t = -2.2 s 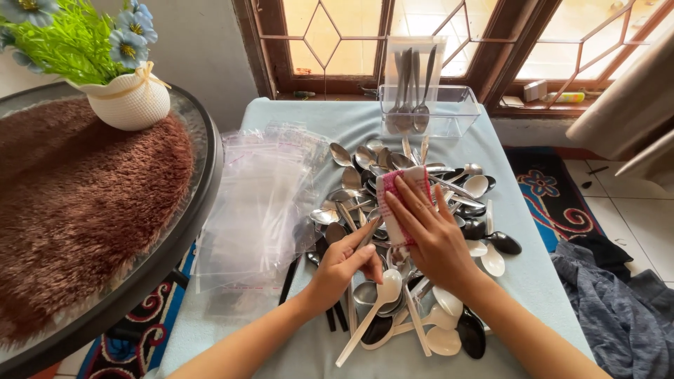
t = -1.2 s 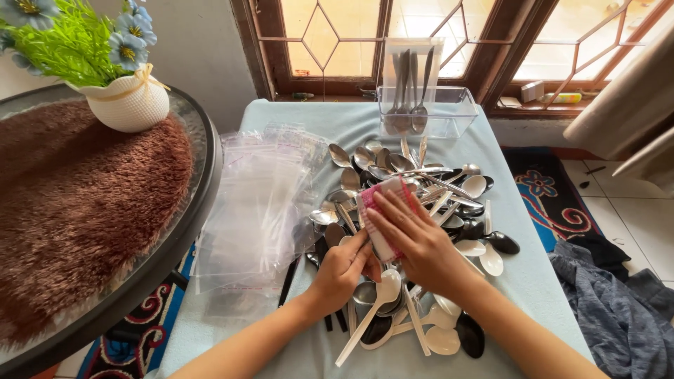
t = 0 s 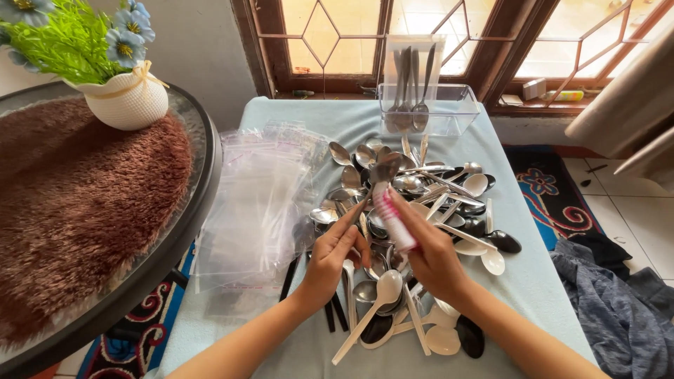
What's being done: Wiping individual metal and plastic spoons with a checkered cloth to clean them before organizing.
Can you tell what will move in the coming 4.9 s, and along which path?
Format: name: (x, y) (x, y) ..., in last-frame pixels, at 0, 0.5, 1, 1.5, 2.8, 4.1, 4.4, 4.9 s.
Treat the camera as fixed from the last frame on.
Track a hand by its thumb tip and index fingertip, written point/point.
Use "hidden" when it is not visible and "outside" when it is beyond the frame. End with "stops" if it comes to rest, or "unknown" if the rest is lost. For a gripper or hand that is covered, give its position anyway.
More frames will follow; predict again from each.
pink and white checkered cloth: (393, 217) (389, 208) (405, 201) (412, 196) (383, 215) (428, 182) (383, 316) (350, 285)
metal spoon: (368, 199) (366, 216) (378, 213) (381, 214) (358, 221) (377, 195) (376, 199) (383, 198)
left hand: (353, 228)/(365, 201) (366, 238)/(380, 216) (367, 239)/(378, 211) (366, 240)/(381, 215) (324, 215)/(374, 209) (358, 227)/(374, 205) (358, 229)/(373, 209) (354, 228)/(374, 210)
right hand: (409, 239)/(394, 201) (395, 236)/(384, 207) (398, 229)/(391, 198) (413, 222)/(392, 192) (390, 242)/(364, 218) (441, 202)/(415, 172) (408, 340)/(390, 291) (368, 318)/(370, 300)

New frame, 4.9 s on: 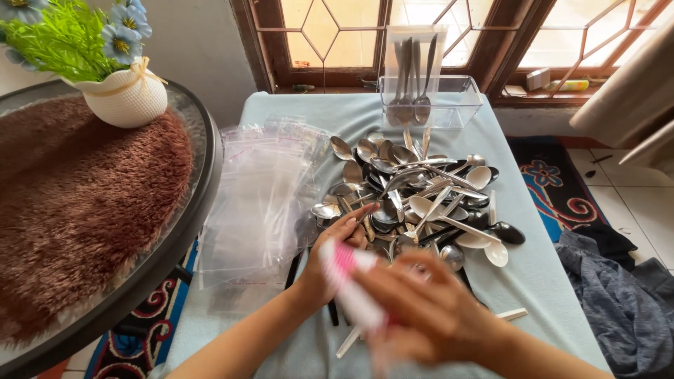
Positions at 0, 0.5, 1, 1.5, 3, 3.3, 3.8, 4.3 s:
pink and white checkered cloth: (353, 282) (377, 203) (388, 197) (415, 186) (392, 204) (411, 191) (408, 190) (400, 193)
metal spoon: (384, 194) (359, 219) (371, 212) (386, 207) (380, 221) (388, 217) (384, 209) (376, 203)
left hand: (356, 225)/(376, 207) (364, 227)/(382, 215) (356, 227)/(374, 213) (358, 228)/(375, 211) (365, 232)/(384, 220) (362, 233)/(382, 222) (354, 227)/(374, 215) (349, 220)/(368, 205)
right hand: (371, 315)/(373, 297) (390, 225)/(365, 209) (406, 220)/(385, 193) (427, 208)/(413, 170) (406, 219)/(376, 198) (426, 205)/(404, 177) (427, 208)/(399, 178) (417, 215)/(392, 186)

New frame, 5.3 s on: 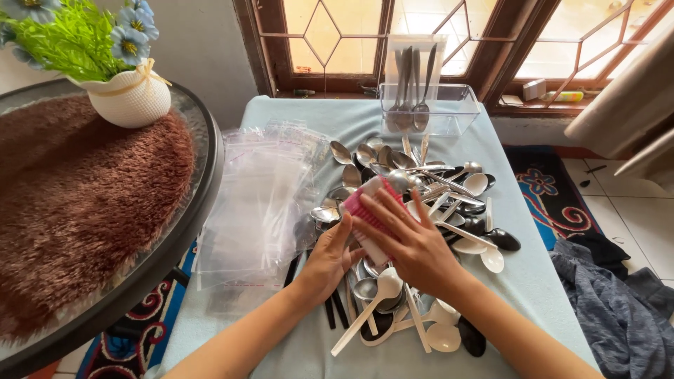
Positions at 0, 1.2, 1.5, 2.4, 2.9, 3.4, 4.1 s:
pink and white checkered cloth: (371, 214) (355, 230) (380, 207) (368, 217) (365, 219) (410, 179) (387, 201)
metal spoon: (366, 217) (370, 196) (362, 210) (371, 196) (370, 196) (382, 212) (370, 222)
left hand: (348, 210)/(381, 213) (313, 204)/(368, 200) (315, 204)/(370, 199) (320, 205)/(373, 201) (321, 207)/(375, 202) (366, 231)/(380, 212) (361, 227)/(376, 212)
right hand: (385, 239)/(352, 219) (382, 256)/(341, 248) (395, 237)/(354, 221) (375, 247)/(348, 239) (376, 250)/(347, 239) (421, 206)/(395, 180) (405, 225)/(371, 206)

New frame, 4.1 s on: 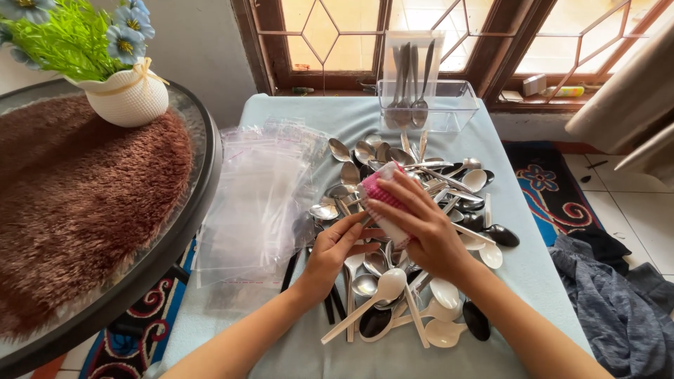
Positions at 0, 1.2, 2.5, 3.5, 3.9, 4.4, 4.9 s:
pink and white checkered cloth: (385, 198) (414, 184) (410, 185) (405, 187) (405, 185) (382, 202) (361, 223)
metal spoon: (369, 219) (385, 208) (380, 205) (380, 211) (376, 205) (365, 215) (362, 209)
left hand: (359, 225)/(375, 209) (359, 225)/(378, 212) (354, 221)/(373, 208) (356, 224)/(375, 212) (352, 221)/(369, 208) (354, 221)/(372, 210) (332, 213)/(358, 211)
right hand: (404, 222)/(369, 203) (434, 208)/(405, 172) (425, 208)/(399, 178) (423, 214)/(396, 176) (422, 217)/(396, 176) (401, 226)/(365, 204) (382, 247)/(344, 227)

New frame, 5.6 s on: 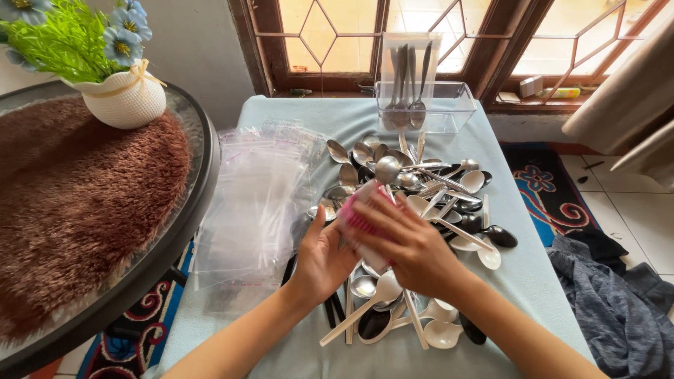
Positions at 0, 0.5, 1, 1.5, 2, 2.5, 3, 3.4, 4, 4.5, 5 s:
pink and white checkered cloth: (364, 220) (358, 227) (356, 231) (383, 199) (379, 201) (393, 191) (388, 203) (382, 211) (420, 177) (395, 189) (383, 198)
metal spoon: (371, 197) (361, 191) (363, 194) (363, 222) (357, 220) (363, 219) (371, 230) (367, 231) (379, 206) (368, 217) (361, 218)
left hand: (320, 206)/(366, 202) (314, 206)/(362, 199) (328, 209)/(367, 200) (360, 232)/(372, 210) (349, 223)/(373, 210) (347, 222)/(373, 211) (360, 236)/(382, 228) (360, 235)/(381, 231) (357, 231)/(366, 231) (361, 231)/(371, 228) (360, 225)/(371, 212)
right hand: (383, 249)/(345, 241) (380, 253)/(343, 246) (372, 255)/(338, 247) (390, 223)/(367, 212) (400, 226)/(364, 204) (413, 215)/(385, 187) (398, 223)/(371, 207) (392, 226)/(367, 214) (438, 193)/(415, 168) (406, 213)/(376, 189) (398, 225)/(368, 200)

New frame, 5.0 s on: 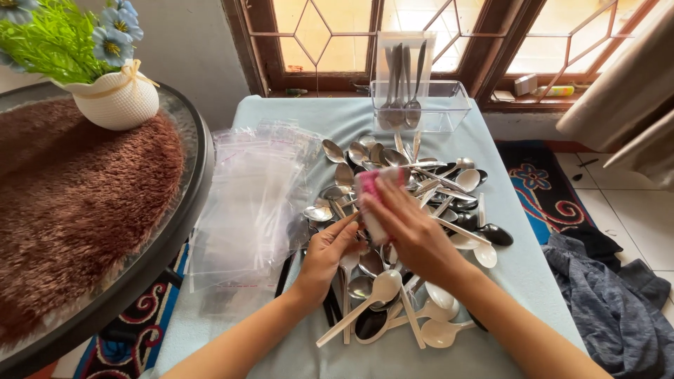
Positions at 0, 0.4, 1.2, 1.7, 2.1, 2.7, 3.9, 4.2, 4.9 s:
pink and white checkered cloth: (378, 198) (378, 203) (377, 202) (372, 207) (393, 195) (393, 193) (379, 201) (376, 204) (364, 215)
metal spoon: (357, 218) (356, 215) (357, 214) (352, 218) (360, 215) (362, 214) (354, 219) (352, 220) (372, 200)
left hand: (356, 225)/(367, 212) (352, 221)/(364, 209) (350, 222)/(363, 207) (345, 217)/(364, 207) (345, 217)/(365, 205) (349, 220)/(367, 207) (343, 218)/(366, 207) (341, 216)/(369, 205) (314, 209)/(366, 204)
right hand: (394, 224)/(364, 201) (388, 226)/(362, 199) (392, 227)/(370, 198) (386, 227)/(360, 201) (398, 220)/(372, 192) (396, 224)/(372, 193) (393, 229)/(363, 204) (391, 233)/(359, 207) (385, 238)/(349, 217)

